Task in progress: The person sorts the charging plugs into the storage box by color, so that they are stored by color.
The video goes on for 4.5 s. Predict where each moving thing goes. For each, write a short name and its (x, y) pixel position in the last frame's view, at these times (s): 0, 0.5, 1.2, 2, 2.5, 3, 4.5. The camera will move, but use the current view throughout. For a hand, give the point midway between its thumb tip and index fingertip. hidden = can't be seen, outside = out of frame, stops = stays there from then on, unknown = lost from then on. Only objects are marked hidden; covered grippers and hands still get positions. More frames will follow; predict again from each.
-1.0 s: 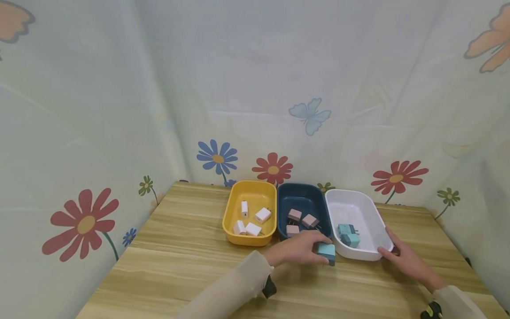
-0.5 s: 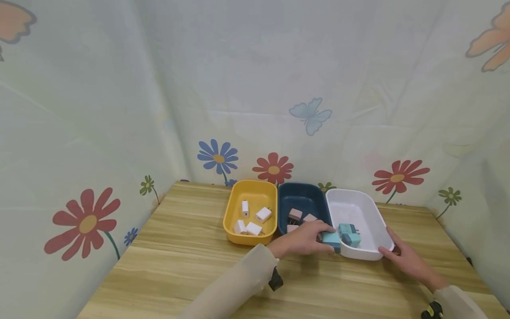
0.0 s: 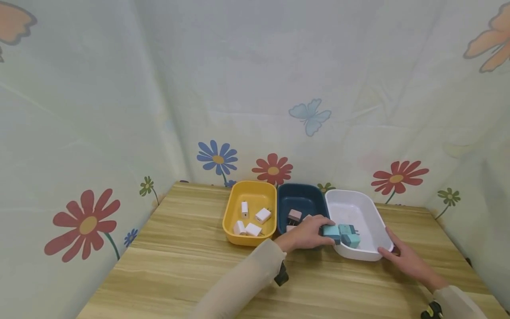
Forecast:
teal charging plug: (331, 231) (333, 226) (338, 222) (339, 219) (338, 218) (337, 217) (339, 225)
left hand: (329, 231) (330, 225) (335, 221) (334, 217) stops

